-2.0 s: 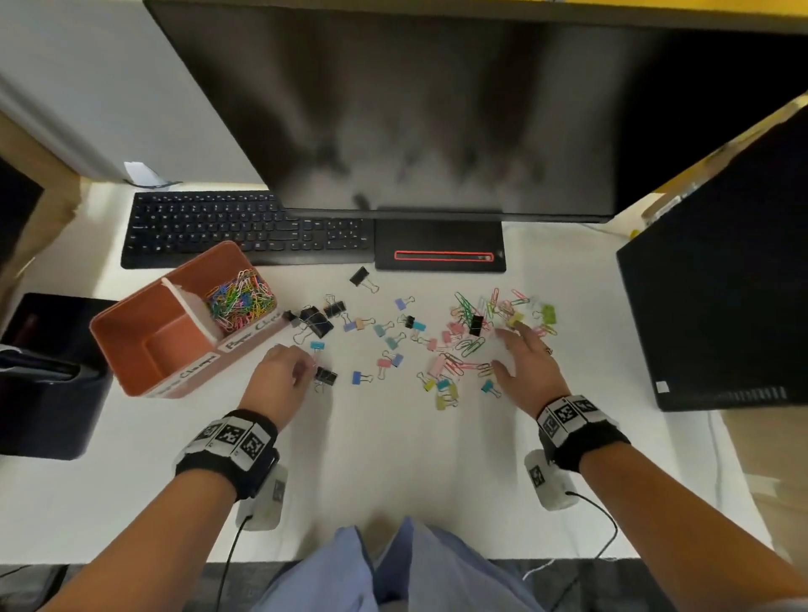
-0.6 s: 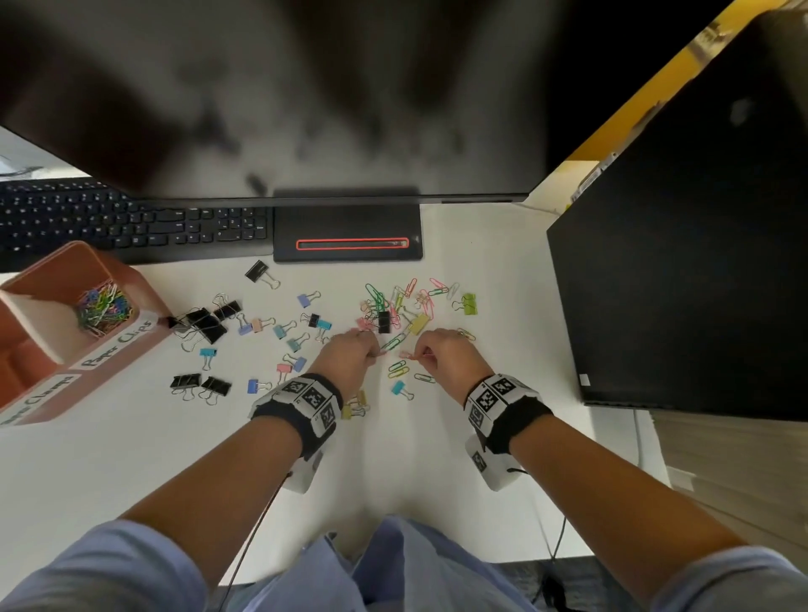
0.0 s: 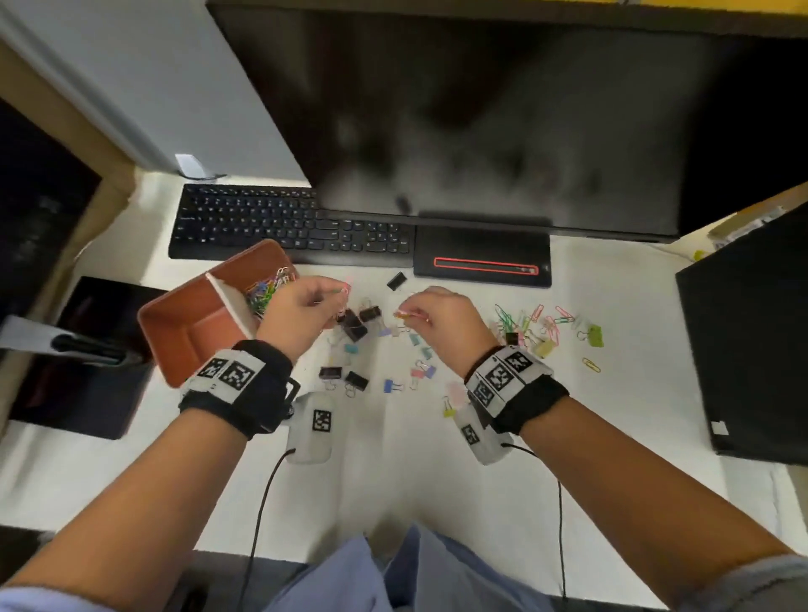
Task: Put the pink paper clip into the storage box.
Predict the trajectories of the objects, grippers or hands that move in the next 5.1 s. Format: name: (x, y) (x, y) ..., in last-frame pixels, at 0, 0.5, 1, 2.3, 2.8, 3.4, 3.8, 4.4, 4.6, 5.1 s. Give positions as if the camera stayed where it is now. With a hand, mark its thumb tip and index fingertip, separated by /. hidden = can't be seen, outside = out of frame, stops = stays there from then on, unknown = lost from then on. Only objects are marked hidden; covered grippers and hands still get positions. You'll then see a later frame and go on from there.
pink paper clips: (343, 291) (259, 280) hidden hidden hidden hidden hidden hidden hidden hidden
pink paper clips: (400, 313) (273, 283) hidden hidden hidden hidden hidden hidden hidden hidden
green paper clips: hidden hidden (517, 392) (543, 387) (521, 377) (536, 375) (533, 376) (540, 387) (531, 382) (521, 382)
left hand: (345, 294)/(351, 290) (217, 249)/(242, 265) (454, 357)/(455, 351) (467, 378)/(472, 376) (467, 369)/(465, 370) (473, 368)/(477, 362) (475, 369)/(480, 349) (474, 376)/(478, 370) (473, 377)/(479, 362) (467, 374)/(472, 375)
right hand: (410, 318)/(402, 310) (289, 273)/(290, 268) (551, 409)/(552, 376) (554, 389)/(548, 385) (530, 376)/(527, 374) (547, 379)/(527, 361) (542, 381)/(531, 362) (546, 393)/(538, 382) (539, 387)/(531, 361) (529, 383)/(524, 381)

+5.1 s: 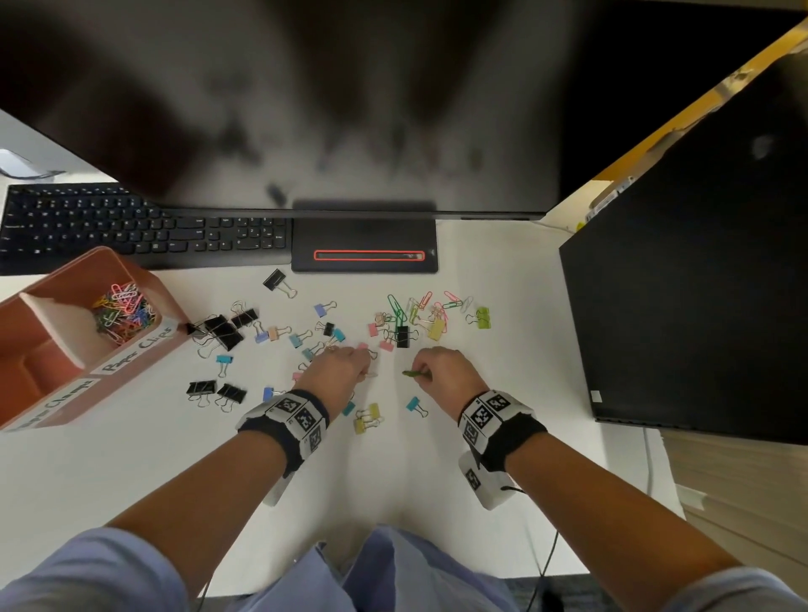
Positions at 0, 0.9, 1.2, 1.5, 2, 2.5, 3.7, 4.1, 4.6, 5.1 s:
pink paper clips: hidden hidden hidden hidden (455, 314) (451, 314) (434, 317) (432, 323) (450, 314) (453, 344)
green paper clips: hidden hidden hidden hidden (373, 338) (406, 305) (383, 330) (384, 339) hidden hidden
left hand: (354, 372)/(360, 373) (72, 304)/(87, 277) (250, 302)/(260, 288) (390, 313)/(397, 310) (394, 340)/(391, 332) (409, 310)/(404, 296) (385, 338)/(399, 316) (391, 349)/(395, 327) (368, 317)/(376, 315) (385, 366)/(393, 359)
right hand: (418, 375)/(415, 372) (105, 310)/(101, 295) (361, 308)/(348, 295) (476, 302)/(460, 282) (470, 338)/(464, 308) (464, 323)/(455, 314) (443, 324)/(440, 318) (438, 325)/(436, 320) (453, 319)/(451, 313) (454, 345)/(456, 345)

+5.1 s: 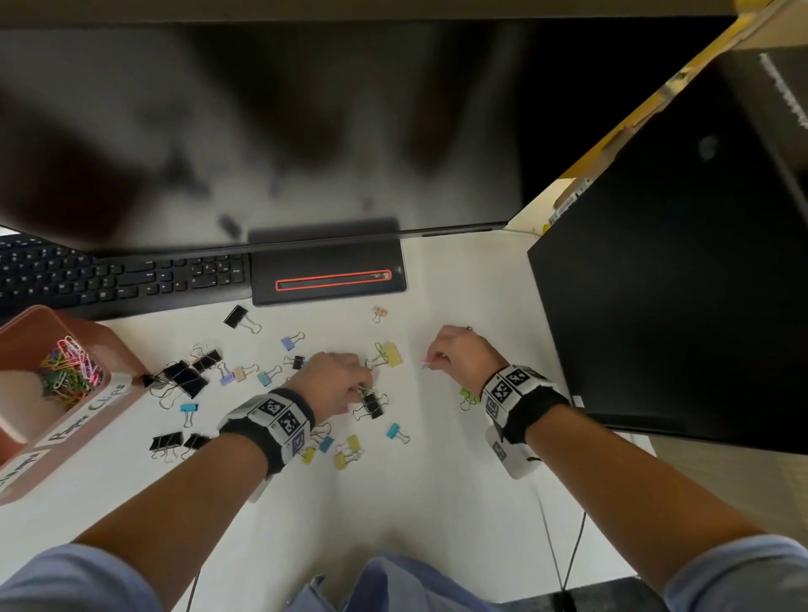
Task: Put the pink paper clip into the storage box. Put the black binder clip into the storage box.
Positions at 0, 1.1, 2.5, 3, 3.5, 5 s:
pink paper clips: (429, 363) (374, 351) (316, 374) (85, 335) hidden hidden
green paper clips: hidden (272, 354) (183, 451) (4, 364) hidden hidden
bunch of black binder clips: (186, 377) (186, 377) (186, 377) (186, 377) (186, 377) (260, 374)
left hand: (361, 395)/(369, 386) (267, 362)/(270, 352) (175, 456)/(181, 433) (11, 373)/(3, 349) (50, 414)/(63, 397) (160, 469)/(156, 456)
right hand: (430, 365)/(433, 364) (377, 355)/(380, 348) (320, 379)/(322, 374) (96, 336)/(89, 335) (151, 375)/(147, 333) (216, 373)/(208, 374)

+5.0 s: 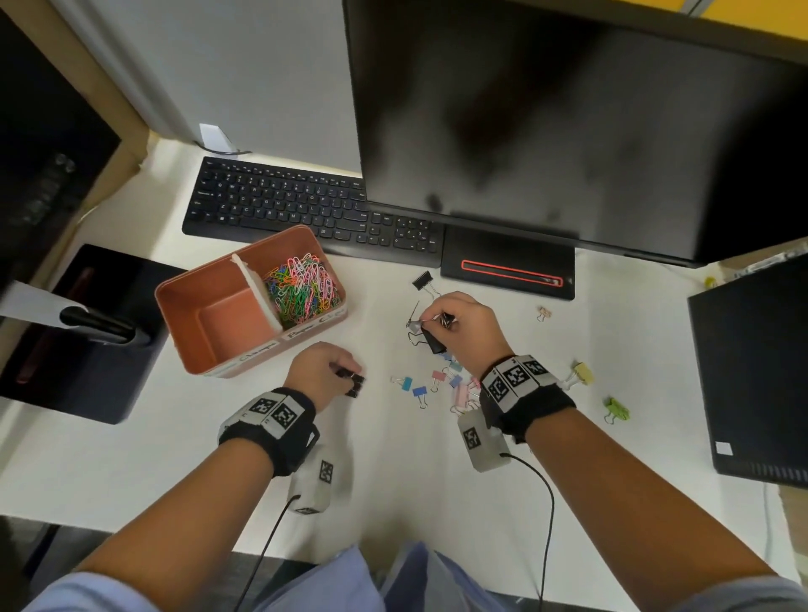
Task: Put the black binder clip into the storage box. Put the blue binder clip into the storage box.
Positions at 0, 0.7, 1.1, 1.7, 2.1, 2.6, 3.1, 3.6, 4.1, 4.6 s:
pair of black binder clips: (352, 381) (210, 311) stops
bunch of black binder clips: (434, 336) (229, 342) stops
small black binder clip: (467, 334) (467, 334) (467, 333) (468, 333) (473, 332) (485, 334) (462, 329) (470, 325) (251, 293) hidden
blue binder clips: (419, 391) (419, 391) (419, 391) (419, 391) (428, 392) (423, 389) (414, 389) (410, 386) (220, 319) (219, 323)
left hand: (349, 389)/(361, 375) (162, 309)/(176, 281) (319, 312)/(327, 295) (418, 390)/(426, 372) (428, 399)/(443, 379) (428, 392)/(437, 376) (419, 390)/(422, 386) (414, 387)/(415, 382) (220, 323)/(204, 318) (296, 293)/(302, 284)
right hand: (429, 321)/(422, 320) (183, 309)/(193, 279) (407, 349)/(429, 292) (453, 347)/(456, 317) (465, 341)/(464, 334) (479, 342)/(475, 334) (458, 336)/(454, 332) (469, 334)/(461, 333) (248, 308)/(238, 304) (380, 313)/(380, 290)

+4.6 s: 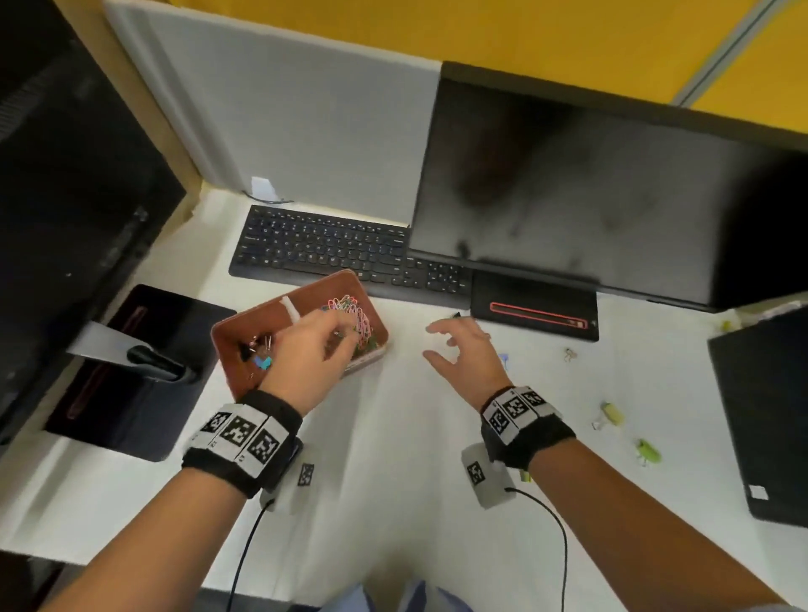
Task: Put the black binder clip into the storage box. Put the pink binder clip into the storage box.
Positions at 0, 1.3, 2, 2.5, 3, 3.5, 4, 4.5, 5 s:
black binder clip: (455, 321) (455, 321) (453, 348) (440, 379) (414, 400) (279, 354) hidden hidden hidden
pink binder clips: hidden (482, 445) (482, 445) (482, 445) (482, 445) hidden hidden hidden (466, 411)
left hand: (353, 335)/(358, 326) (458, 366)/(461, 353) (453, 357)/(457, 344) (446, 394)/(444, 376) (424, 416)/(424, 398) (312, 366)/(298, 347) (366, 367)/(373, 355) (509, 464)/(499, 388) (488, 434)/(485, 402)
right hand: (424, 354)/(424, 332) (503, 377)/(498, 370) (537, 376)/(526, 367) (524, 401)/(504, 388) (515, 403)/(507, 403) (347, 345)/(336, 338) (436, 395)/(437, 371) (500, 432)/(506, 405) (519, 410)/(515, 408)

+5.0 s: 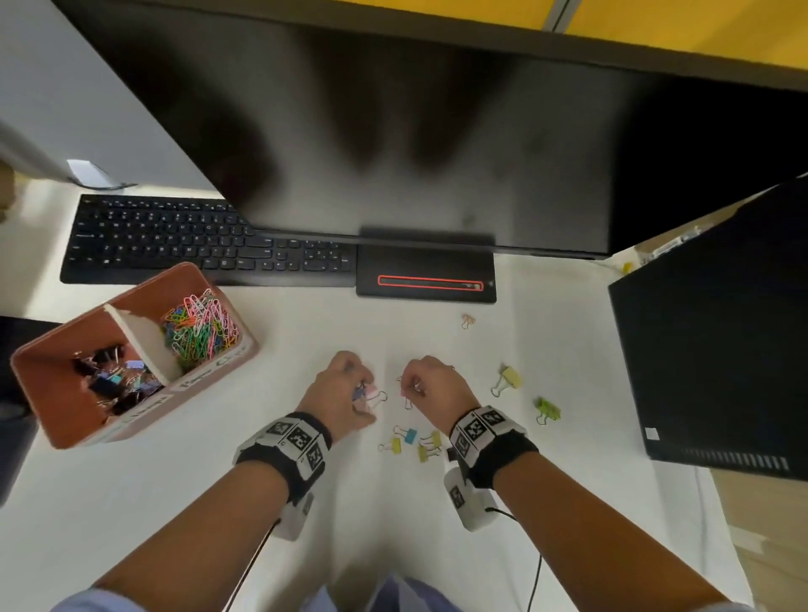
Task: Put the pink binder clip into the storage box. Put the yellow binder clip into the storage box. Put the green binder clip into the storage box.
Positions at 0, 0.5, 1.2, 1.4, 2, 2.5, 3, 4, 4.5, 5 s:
pink binder clips: (369, 394) (355, 392) (137, 356) hidden hidden hidden hidden hidden hidden hidden
pink binder clips: (414, 387) (404, 387) (247, 352) (142, 355) hidden hidden hidden hidden hidden hidden
small yellow binder clip: (395, 444) (395, 444) (395, 444) (395, 444) (395, 444) (395, 444) (393, 442) (370, 371) (310, 365) hidden
yellow-green binder clips: (429, 445) (429, 445) (429, 445) (429, 445) (429, 445) (430, 426) (417, 437) (424, 416) (346, 391) (70, 369)
left hand: (374, 420)/(372, 387) (357, 405)/(356, 393) (145, 373)/(128, 369) (68, 347)/(81, 341) (339, 392)/(344, 373) (370, 415)/(368, 398) (390, 454)/(390, 439) (366, 379)/(369, 355) (307, 375)/(300, 375) (57, 364)/(69, 348)
right hand: (408, 389)/(404, 388) (399, 393)/(395, 384) (203, 367)/(192, 363) (85, 385)/(84, 363) (426, 452)/(427, 416) (428, 437)/(423, 425) (415, 448)/(410, 437) (429, 419)/(413, 407) (347, 397)/(334, 381) (51, 386)/(52, 352)

